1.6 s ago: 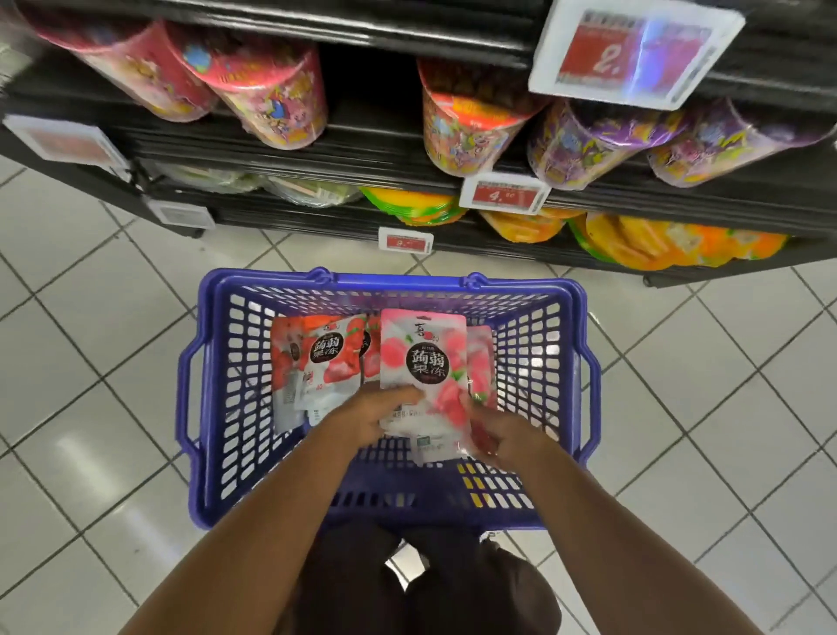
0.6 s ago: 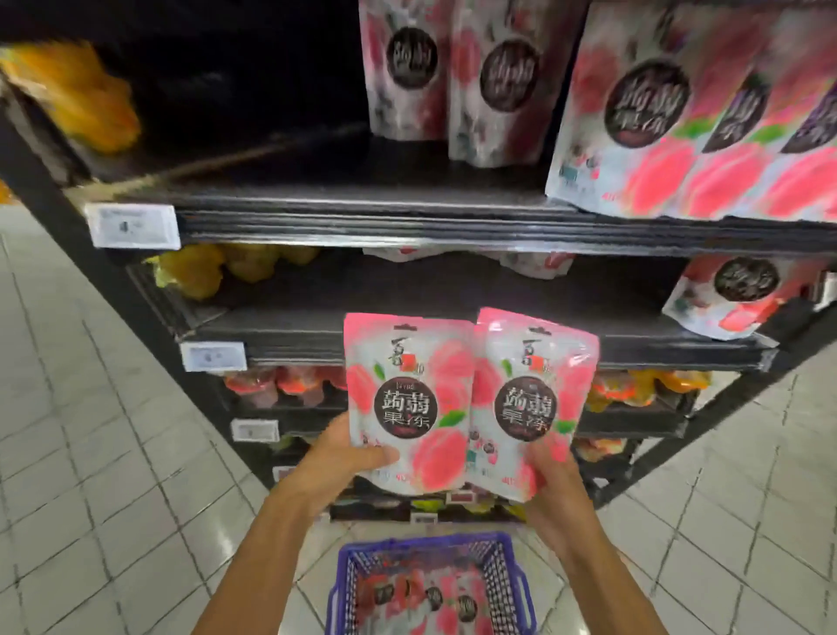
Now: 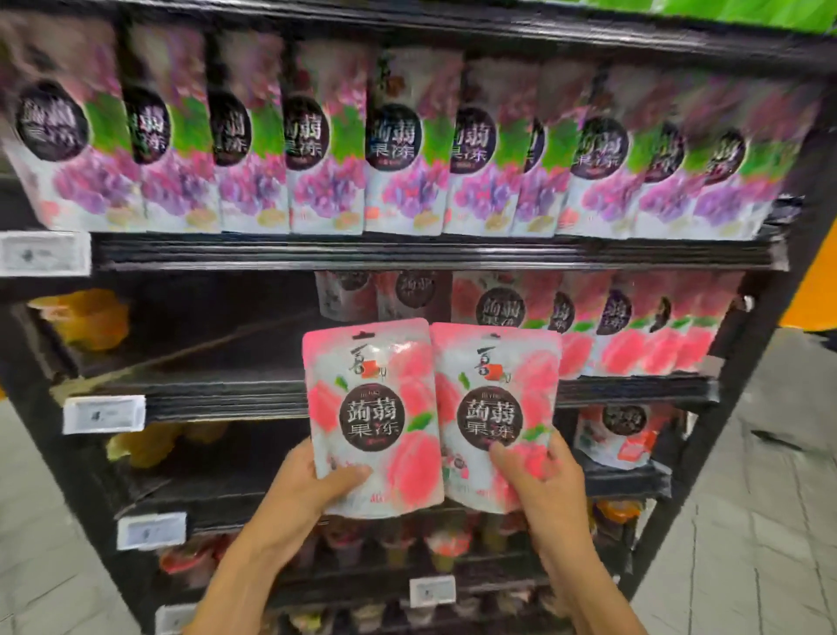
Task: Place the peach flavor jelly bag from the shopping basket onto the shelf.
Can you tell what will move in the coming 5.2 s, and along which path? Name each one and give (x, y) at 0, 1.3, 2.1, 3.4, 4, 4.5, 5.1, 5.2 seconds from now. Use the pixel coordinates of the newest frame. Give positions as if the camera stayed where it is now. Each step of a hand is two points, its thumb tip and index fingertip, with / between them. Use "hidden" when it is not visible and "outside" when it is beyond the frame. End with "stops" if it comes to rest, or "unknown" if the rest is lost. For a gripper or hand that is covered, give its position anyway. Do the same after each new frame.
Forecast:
pink peach jelly bag: (373, 416) (333, 388) (356, 394) (389, 328) (388, 328) (394, 327) (403, 315) (403, 315)
pink peach jelly bag: (494, 416) (433, 328) (442, 327) (470, 323) stops
left hand: (373, 470)/(375, 434) (343, 429)/(337, 400) (364, 434)/(356, 405) (405, 386)/(394, 340) (407, 394)/(395, 344) (425, 397)/(415, 348) (404, 467)/(420, 452) (400, 523)/(415, 513)
right hand: (487, 446)/(507, 416) (426, 347)/(447, 341) (464, 354)/(474, 343) (409, 335)/(424, 315) (432, 360)/(430, 349) (437, 351)/(440, 346) (450, 429)/(447, 430) (445, 484)/(441, 487)

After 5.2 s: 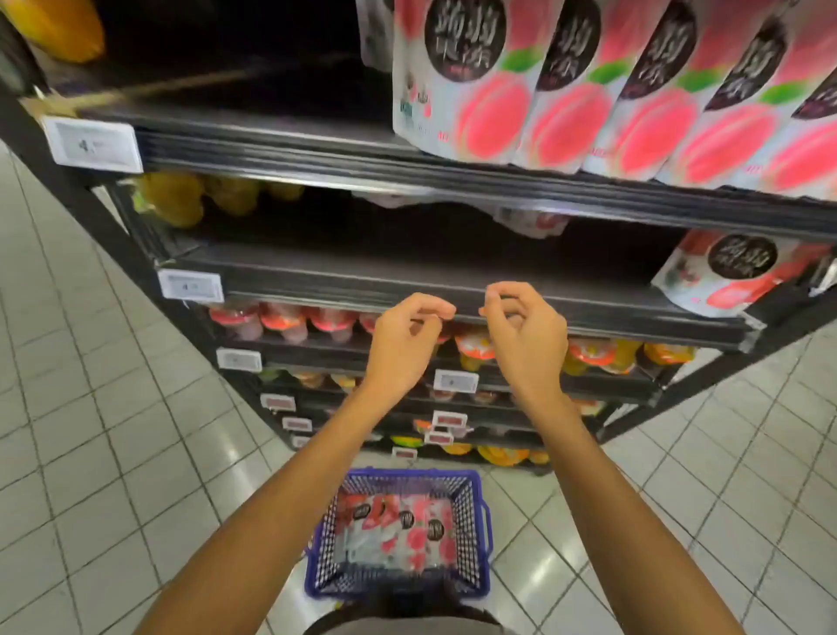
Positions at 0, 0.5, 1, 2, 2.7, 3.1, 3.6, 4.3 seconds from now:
pink peach jelly bag: (409, 526) (409, 526) (409, 526) (424, 490) (364, 376) (283, 234) (263, 159) (212, 114)
pink peach jelly bag: (439, 532) (439, 532) (439, 532) (460, 499) (436, 361) (448, 242) (431, 144) (342, 7)
left hand: (433, 319)/(452, 312) (388, 520)/(395, 518) (402, 548)/(406, 553) (416, 520)/(407, 503) (357, 418)/(351, 370) (297, 296)/(268, 227) (261, 193)/(240, 163) (190, 137)/(196, 119)
right hand: (492, 288)/(487, 291) (453, 506)/(455, 508) (452, 545)/(449, 548) (441, 518)/(444, 514) (408, 402)/(414, 405) (424, 297)/(435, 297) (418, 203)/(445, 195) (341, 50)/(379, 65)

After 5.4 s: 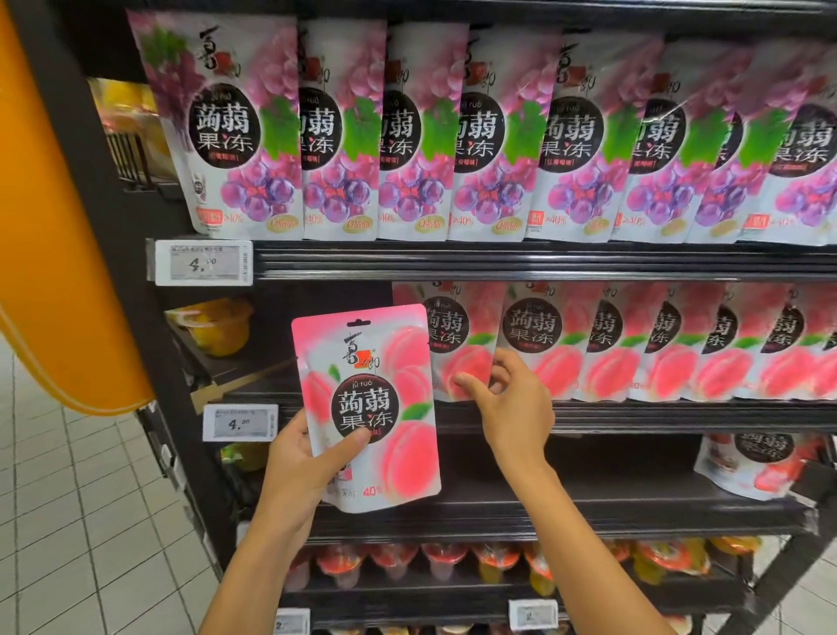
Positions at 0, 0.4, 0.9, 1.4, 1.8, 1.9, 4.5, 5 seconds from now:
pink peach jelly bag: (368, 407) (378, 405) (398, 387) (413, 343) (404, 339) (404, 339) hidden hidden
pink peach jelly bag: (454, 338) (471, 336) (487, 326) stops
left hand: (368, 437)/(351, 407) (377, 438)/(362, 405) (397, 413)/(383, 385) (384, 370)/(345, 338) (405, 394)/(394, 354) (403, 395)/(395, 353) outside outside
right hand: (454, 369)/(476, 363) (469, 372)/(495, 360) (492, 367)/(500, 359) (429, 352)/(441, 338) (440, 358)/(443, 340) (451, 367)/(451, 352) outside outside

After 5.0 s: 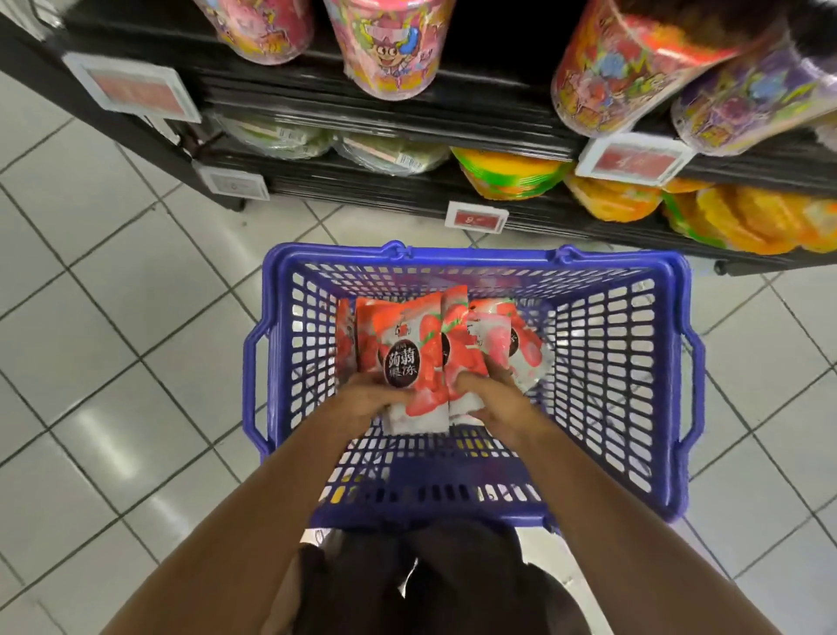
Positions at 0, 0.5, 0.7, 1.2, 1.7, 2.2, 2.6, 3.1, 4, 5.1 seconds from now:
red strawberry jelly bag: (408, 364) (427, 311) hidden hidden hidden hidden hidden hidden hidden hidden
red strawberry jelly bag: (458, 354) outside hidden hidden hidden hidden hidden hidden hidden hidden
left hand: (418, 406)/(411, 384) (473, 480)/(374, 254) unknown
right hand: (448, 391)/(445, 366) (734, 508)/(760, 498) unknown

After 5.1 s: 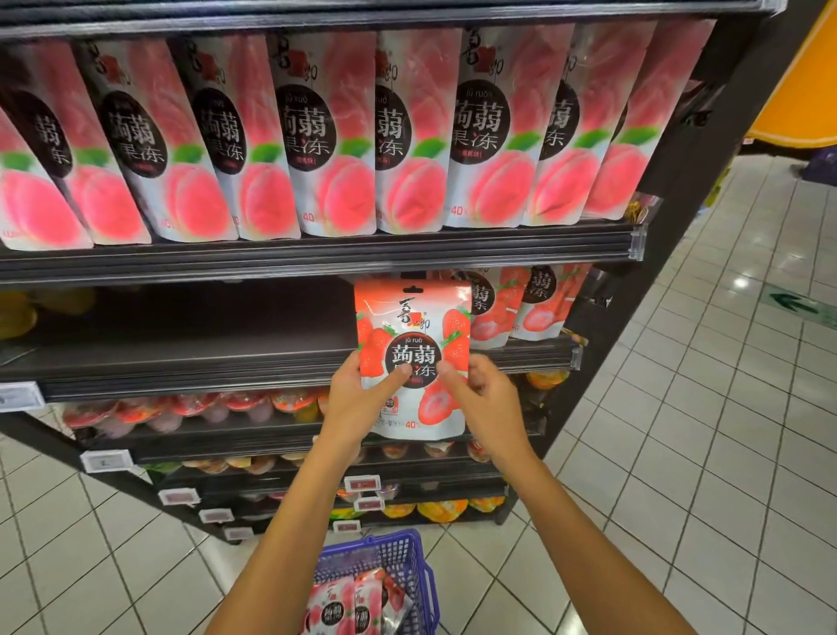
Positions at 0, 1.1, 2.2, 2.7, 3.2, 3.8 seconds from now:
red strawberry jelly bag: (413, 359) (421, 312) stops
left hand: (408, 364)/(393, 347) (416, 369)/(402, 323) (376, 412)/(387, 392) (299, 589)/(307, 574) outside (342, 616)/(323, 624)
right hand: (438, 368)/(445, 363) (450, 355)/(457, 340) (434, 378)/(445, 372) (369, 572)/(372, 569) (372, 629)/(365, 625) outside

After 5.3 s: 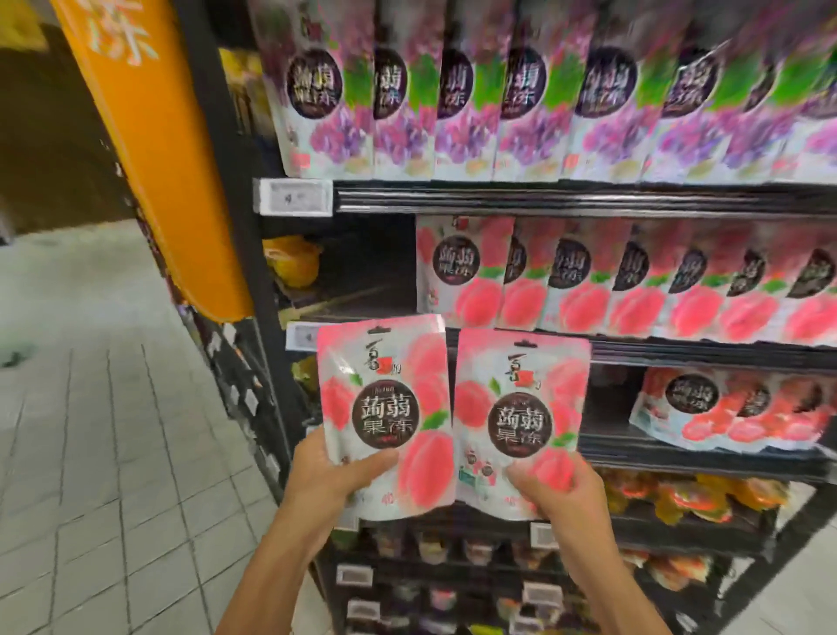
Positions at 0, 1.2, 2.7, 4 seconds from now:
pink peach jelly bag: (386, 415) (339, 347) (341, 359) (376, 284)
pink peach jelly bag: (519, 423) (418, 277) (407, 270) (428, 251)
left hand: (400, 463)/(382, 418) (333, 373)/(325, 340) (337, 386)/(330, 357) (361, 319)/(342, 283)
right hand: (505, 477)/(532, 475) (404, 294)/(427, 285) (414, 307)/(438, 290) (389, 291)/(395, 281)

